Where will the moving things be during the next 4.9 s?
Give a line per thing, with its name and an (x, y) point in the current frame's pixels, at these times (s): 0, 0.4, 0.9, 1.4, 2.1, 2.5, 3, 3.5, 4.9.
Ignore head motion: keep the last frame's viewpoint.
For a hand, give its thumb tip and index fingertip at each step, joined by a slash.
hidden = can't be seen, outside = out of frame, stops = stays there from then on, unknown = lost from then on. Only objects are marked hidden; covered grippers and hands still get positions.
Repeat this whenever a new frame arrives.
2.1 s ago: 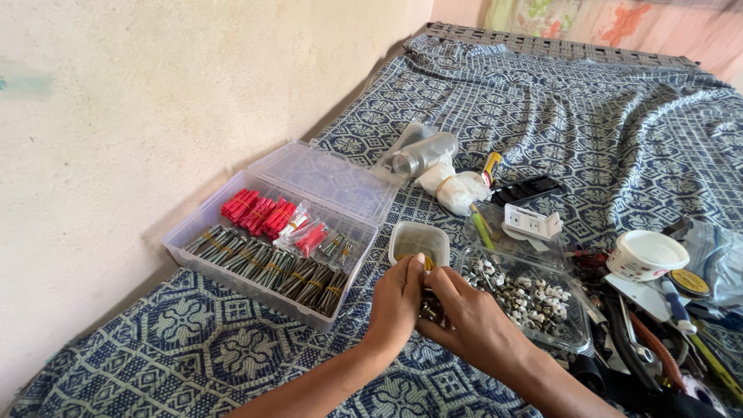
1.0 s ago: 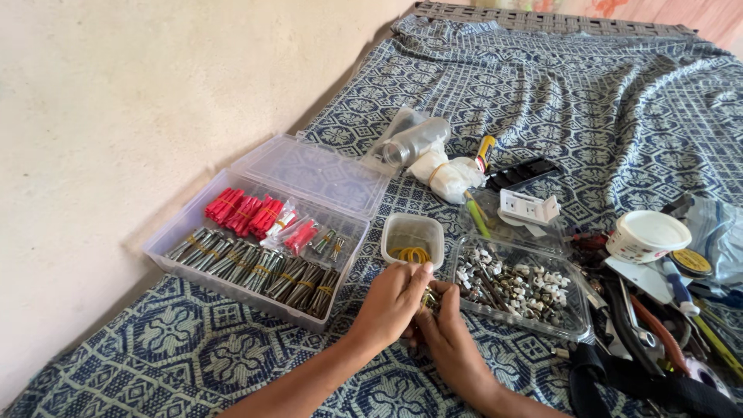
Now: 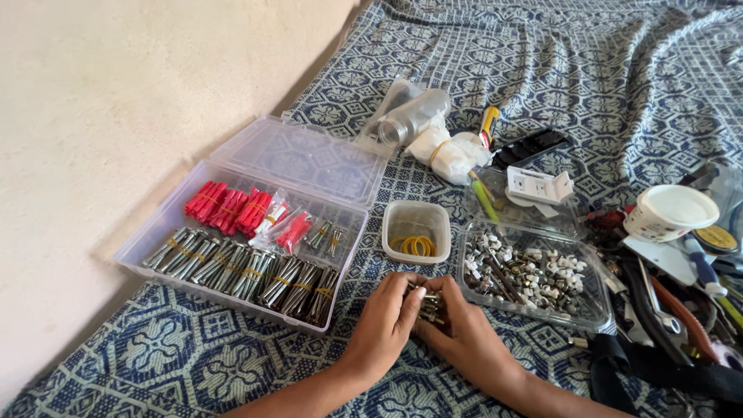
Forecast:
bunch of brass bolts: (430, 305) (426, 304) (409, 318) (413, 321) (410, 319) (406, 321) (403, 319) (404, 321) (418, 282)
left hand: (420, 290)/(422, 284) (421, 299)/(420, 286) (372, 330)/(402, 272) (381, 324)/(388, 312) (380, 311)/(390, 306) (384, 321)/(390, 319) (375, 314)/(385, 309) (384, 310)/(393, 304) (411, 287)/(407, 276)
right hand: (417, 322)/(424, 288) (434, 313)/(427, 295) (444, 316)/(429, 281) (438, 322)/(427, 292) (429, 305)/(412, 282) (428, 307)/(409, 281) (420, 309)/(407, 282) (414, 311)/(410, 287) (437, 293)/(429, 273)

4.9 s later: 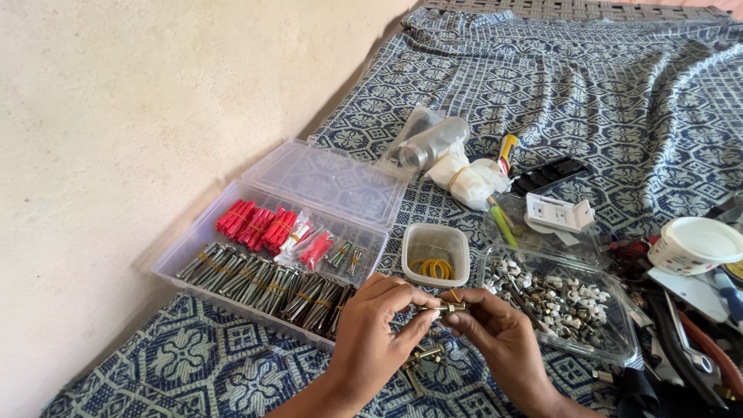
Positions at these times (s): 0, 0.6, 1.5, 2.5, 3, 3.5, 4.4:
yellow rubber band: (455, 296) (457, 292) (461, 287) (463, 299) (460, 297) (466, 297) (470, 298)
left hand: (434, 315)/(429, 303) (441, 322)/(434, 311) (432, 309)/(434, 296) (431, 307)/(435, 298) (411, 294)/(412, 292) (395, 334)/(405, 323) (423, 306)/(422, 303)

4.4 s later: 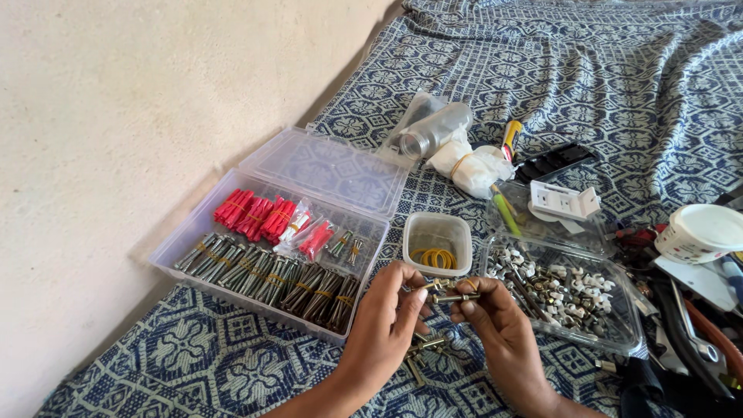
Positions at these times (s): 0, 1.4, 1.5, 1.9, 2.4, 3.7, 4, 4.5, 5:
bunch of brass bolts: (439, 293) (443, 299) (443, 300) (446, 301) (445, 304) (447, 314) (453, 311) (451, 313) (447, 315)
yellow rubber band: (472, 284) (460, 291) (460, 292) (461, 290) (455, 290) hidden hidden hidden hidden
left hand: (425, 292)/(424, 289) (431, 291)/(429, 285) (436, 298)/(432, 290) (438, 305)/(438, 292) (438, 309)/(434, 304) (462, 328)/(450, 306) (461, 318)/(448, 304) (458, 317)/(449, 308) (453, 314)/(442, 306)
right hand: (468, 305)/(460, 291) (458, 313)/(449, 300) (456, 314)/(448, 301) (459, 311)/(451, 299) (452, 316)/(444, 297) (468, 309)/(455, 310) (484, 303)/(460, 301) (474, 304)/(459, 304) (477, 301)/(457, 295)

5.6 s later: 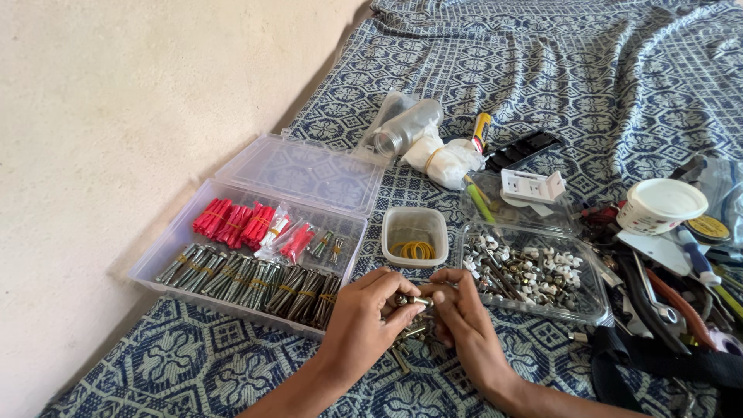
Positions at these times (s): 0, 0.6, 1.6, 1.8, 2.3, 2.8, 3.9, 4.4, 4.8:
white plastic cup: (661, 207) (661, 207) (661, 207) (661, 207) (644, 207) (577, 366) (538, 343) stops
bunch of brass bolts: (416, 308) (414, 315) (425, 326) stops
yellow rubber band: hidden hidden hidden (591, 351) (579, 348) (634, 345) (628, 347) stops
left hand: (422, 307)/(412, 295) (403, 328)/(399, 316) (494, 333)/(484, 323) (555, 289)/(551, 258) (624, 235)/(609, 213) (540, 413)/(526, 375) (493, 226)/(491, 231) (471, 220)/(473, 225) (492, 235)/(493, 237)
right hand: (441, 293)/(432, 284) (429, 310)/(433, 284) (554, 336)/(532, 328) (598, 310)/(574, 307) (603, 333)/(592, 315) (649, 321)/(637, 297) (558, 254)/(539, 244) (556, 226)/(540, 231) (528, 230)/(520, 227)

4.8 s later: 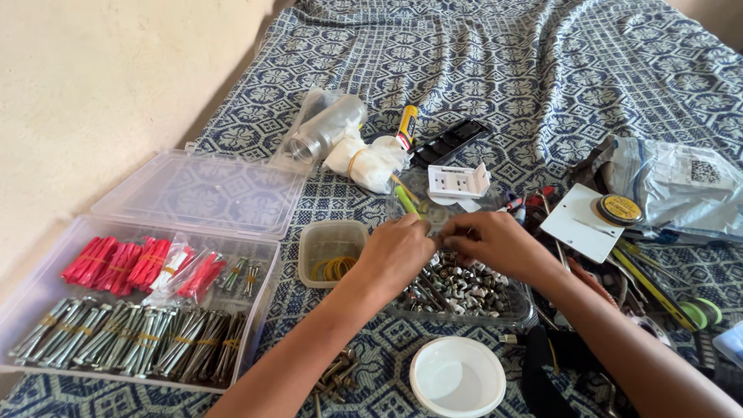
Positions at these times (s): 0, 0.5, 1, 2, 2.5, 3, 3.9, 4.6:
left hand: (416, 251)/(418, 252) (405, 235)/(411, 236) (435, 277)/(447, 281) (429, 257)/(425, 249) (444, 303)/(445, 298) (445, 271)/(441, 266) (423, 252)/(413, 247) (448, 342)/(445, 333)
right hand: (452, 242)/(446, 238) (442, 267)/(440, 256) (476, 250)/(487, 247) (438, 268)/(435, 252) (445, 270)/(439, 255) (442, 268)/(443, 256) (443, 277)/(434, 266) (471, 296)/(462, 290)

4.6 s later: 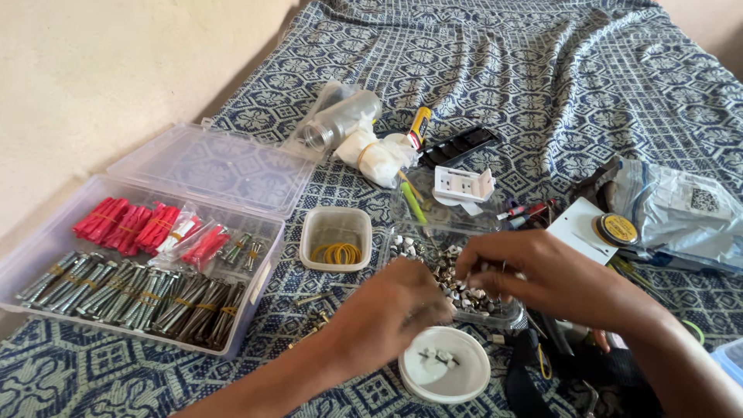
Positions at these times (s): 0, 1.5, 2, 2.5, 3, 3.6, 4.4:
left hand: (444, 321)/(442, 313) (395, 249)/(408, 246) (448, 292)/(446, 292) (424, 264)/(425, 260) (429, 264)/(428, 261) (431, 261)/(428, 260) (454, 282)/(453, 269)
right hand: (470, 282)/(461, 276) (474, 272)/(471, 258) (484, 271)/(469, 260) (504, 282)/(474, 251) (496, 280)/(475, 261) (501, 256)/(486, 244) (491, 266)/(465, 255)

